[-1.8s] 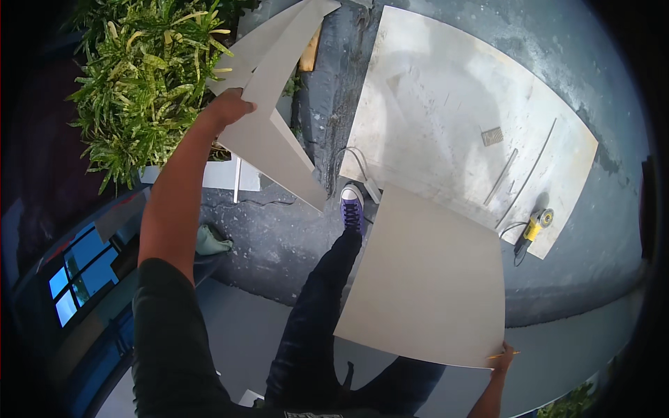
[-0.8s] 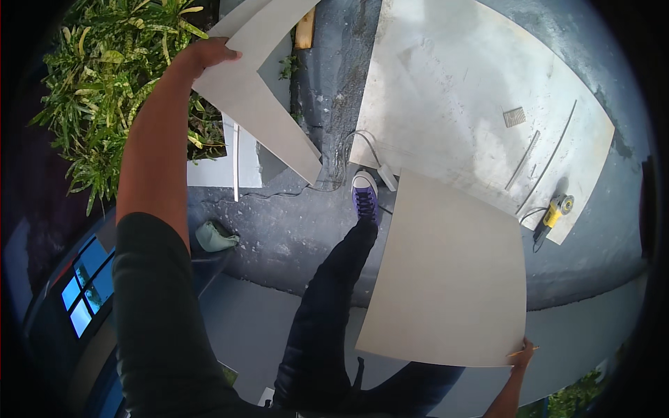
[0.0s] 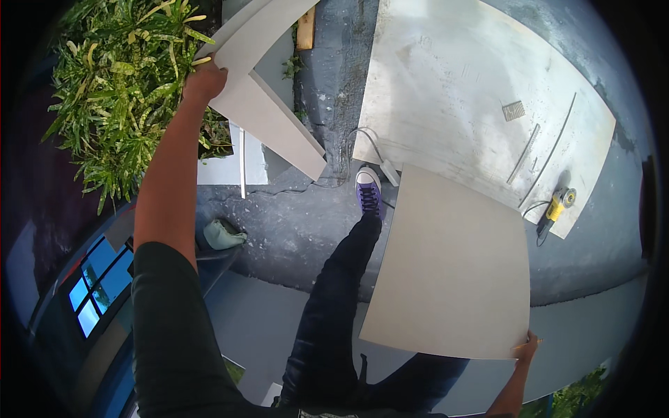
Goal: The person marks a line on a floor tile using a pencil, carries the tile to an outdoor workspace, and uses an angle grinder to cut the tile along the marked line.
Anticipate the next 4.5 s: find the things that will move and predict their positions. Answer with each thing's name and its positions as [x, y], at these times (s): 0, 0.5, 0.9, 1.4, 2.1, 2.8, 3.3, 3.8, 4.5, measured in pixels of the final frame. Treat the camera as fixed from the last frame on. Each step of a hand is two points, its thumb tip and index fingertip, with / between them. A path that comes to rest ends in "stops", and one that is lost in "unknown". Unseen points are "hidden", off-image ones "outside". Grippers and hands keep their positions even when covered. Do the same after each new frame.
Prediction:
square beige floor tile: [455, 265] [437, 261] [456, 263] [479, 254] [491, 123] [490, 104] [490, 96] [492, 97] [494, 106]
yellow pencil: [528, 344] [518, 338] [516, 313] [522, 319] [545, 218] [540, 185] [562, 239] [544, 226] [519, 195]
left hand: [223, 70]/[209, 54] [321, 200]/[315, 190] [351, 268]/[347, 276] [349, 264]/[337, 266] [390, 118]/[381, 127] [403, 97]/[388, 97] [402, 104]/[389, 105] [407, 107]/[400, 110] [415, 113]/[404, 119]
right hand: [532, 333]/[526, 328] [525, 325]/[517, 326] [526, 308]/[518, 310] [531, 313]/[519, 315] [555, 215]/[547, 213] [549, 181]/[541, 182] [563, 232]/[563, 223] [546, 225]/[545, 220] [522, 195]/[520, 191]

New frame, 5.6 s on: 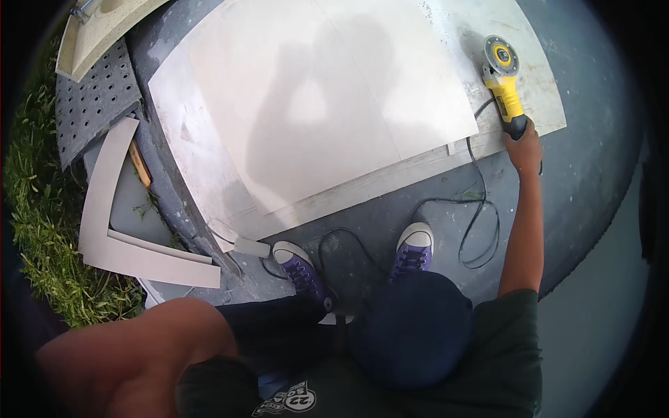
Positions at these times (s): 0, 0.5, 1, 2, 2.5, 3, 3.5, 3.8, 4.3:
yellow angle grinder: [507, 97] [507, 96] [532, 94] [432, 132] [430, 135] [416, 136] [340, 92] [313, 51] [290, 3]
right hand: [508, 132]/[528, 115] [500, 131]/[515, 124] [519, 169]/[508, 116] [464, 125]/[411, 111] [458, 120]/[409, 119] [444, 122]/[391, 129] [329, 126]/[348, 101] [302, 88]/[326, 67] [285, 29]/[310, 9]

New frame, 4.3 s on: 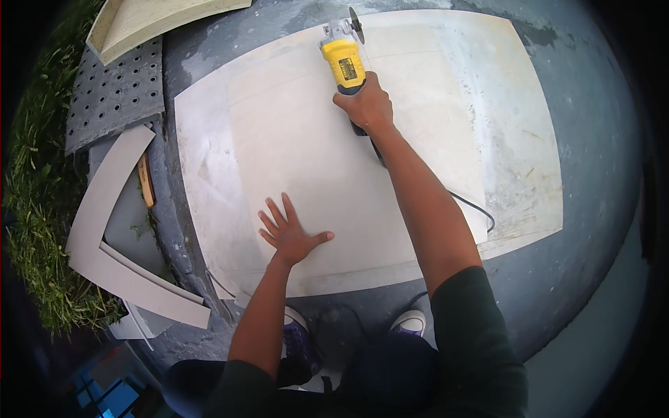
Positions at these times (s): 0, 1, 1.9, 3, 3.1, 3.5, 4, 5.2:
yellow angle grinder: [347, 69] [346, 59] [346, 59] [352, 76] [353, 79] [357, 90] [361, 104] [345, 53]
right hand: [338, 100]/[366, 83] [335, 84]/[363, 74] [335, 84]/[363, 74] [341, 105]/[369, 95] [342, 108]/[369, 98] [347, 119]/[374, 108] [350, 134]/[377, 121] [333, 80]/[359, 74]

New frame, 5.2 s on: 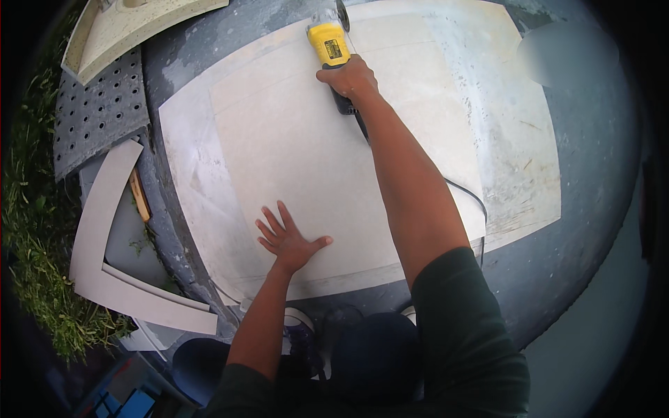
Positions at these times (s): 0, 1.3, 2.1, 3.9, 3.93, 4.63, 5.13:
yellow angle grinder: [331, 49] [331, 51] [339, 71] [352, 107] [352, 108] [358, 126] [362, 137]
right hand: [321, 79]/[348, 70] [319, 80]/[346, 73] [328, 102]/[355, 91] [343, 141]/[369, 124] [343, 142]/[369, 125] [349, 159]/[375, 140] [353, 172]/[379, 151]

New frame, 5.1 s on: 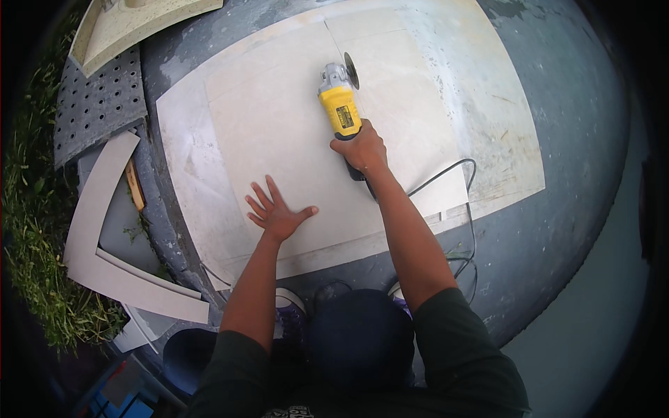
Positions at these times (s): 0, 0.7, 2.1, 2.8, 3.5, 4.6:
yellow angle grinder: [343, 115] [348, 131] [350, 138] [326, 69] [316, 47] [320, 57]
right hand: [335, 146]/[359, 129] [340, 161]/[363, 144] [342, 167]/[364, 150] [318, 97]/[342, 88] [307, 73]/[331, 66] [311, 83]/[335, 75]

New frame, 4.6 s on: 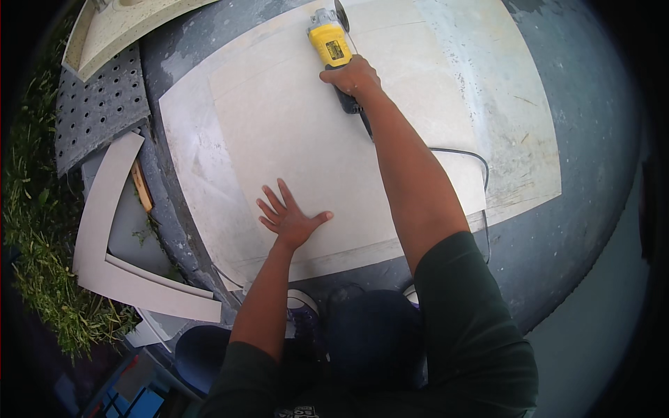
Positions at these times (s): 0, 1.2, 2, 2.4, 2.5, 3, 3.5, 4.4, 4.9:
yellow angle grinder: [332, 50] [337, 61] [340, 67] [342, 72] [345, 77] [346, 76] [348, 81] [352, 90] [346, 82]
right hand: [324, 80]/[349, 70] [329, 93]/[354, 82] [332, 99]/[358, 87] [334, 105]/[360, 92] stops

